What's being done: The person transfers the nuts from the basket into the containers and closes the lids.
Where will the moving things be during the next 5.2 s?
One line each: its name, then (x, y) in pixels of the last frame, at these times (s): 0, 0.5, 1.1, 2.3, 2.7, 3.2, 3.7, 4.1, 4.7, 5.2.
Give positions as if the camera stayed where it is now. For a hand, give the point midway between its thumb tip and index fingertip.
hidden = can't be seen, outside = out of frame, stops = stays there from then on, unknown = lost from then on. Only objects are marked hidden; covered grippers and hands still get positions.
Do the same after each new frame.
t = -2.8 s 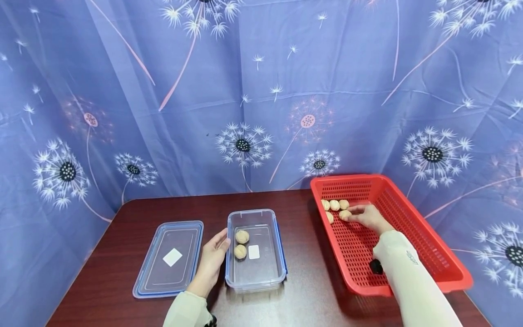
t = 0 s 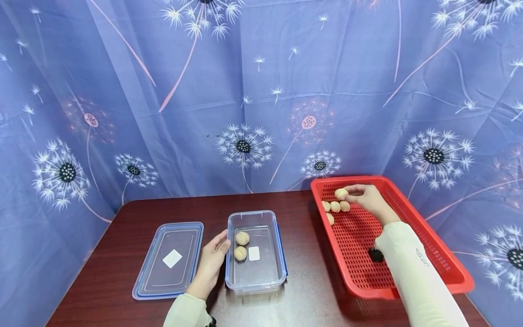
tan walnut: (341, 193) (336, 185) (324, 177) (276, 185) (266, 198) (261, 211) (254, 218) (251, 223) (250, 224) (258, 235)
right hand: (346, 193) (341, 185) (327, 176) (279, 186) (269, 197) (265, 211) (256, 219) stops

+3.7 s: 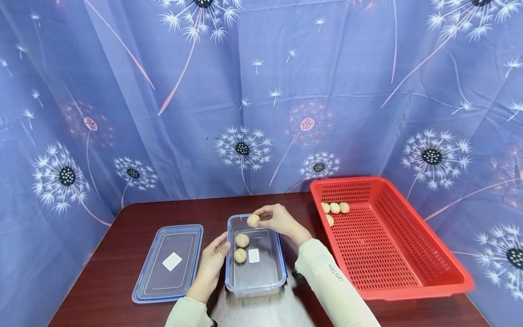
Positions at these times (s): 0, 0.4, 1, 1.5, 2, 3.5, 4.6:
tan walnut: (253, 220) (251, 224) (249, 226) (255, 236) stops
right hand: (256, 221) (253, 226) (252, 225) (253, 222) (257, 206) (322, 178) (348, 192)

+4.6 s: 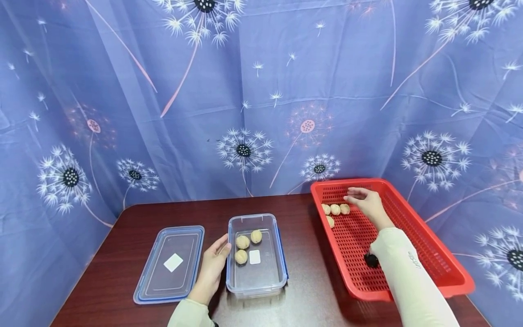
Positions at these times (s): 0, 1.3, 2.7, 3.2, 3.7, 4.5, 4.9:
tan walnut: (345, 209) (344, 208) (344, 209) (346, 207) (346, 204) (347, 196) (346, 192)
right hand: (349, 193) (349, 207) (349, 210) (350, 207) (351, 203) (351, 196) (351, 192)

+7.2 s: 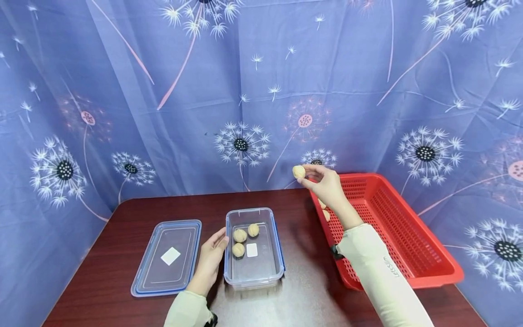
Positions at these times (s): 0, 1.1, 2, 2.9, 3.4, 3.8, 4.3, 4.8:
tan walnut: (299, 172) (272, 195) (253, 224) (246, 235) (246, 238) (246, 243) (246, 245) (248, 247)
right hand: (303, 173) (275, 197) (257, 226) (250, 236) (250, 239) (249, 241) (247, 236) (247, 222)

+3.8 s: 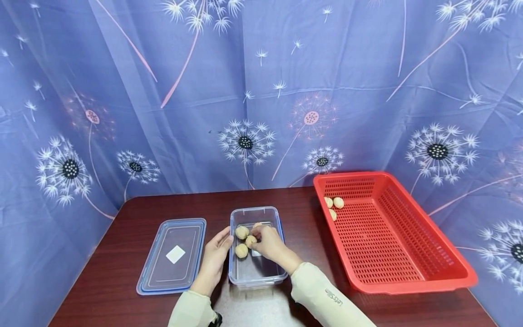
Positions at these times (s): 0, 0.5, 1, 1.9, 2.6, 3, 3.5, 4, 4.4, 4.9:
right hand: (254, 240) (251, 235) (252, 222) (304, 173) (341, 180) (346, 191) (344, 199) (343, 202) (342, 202) (346, 201)

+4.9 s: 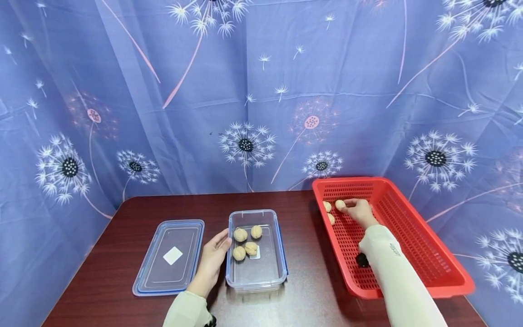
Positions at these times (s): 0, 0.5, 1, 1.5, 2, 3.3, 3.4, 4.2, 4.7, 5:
tan walnut: (340, 205) (344, 204) (346, 199) (345, 191) (337, 180) (283, 179) (283, 181) (259, 216) (250, 236) (242, 247)
right hand: (345, 205) (348, 205) (351, 200) (349, 192) (342, 180) (286, 180) (285, 182) (263, 217) (253, 236) (246, 248)

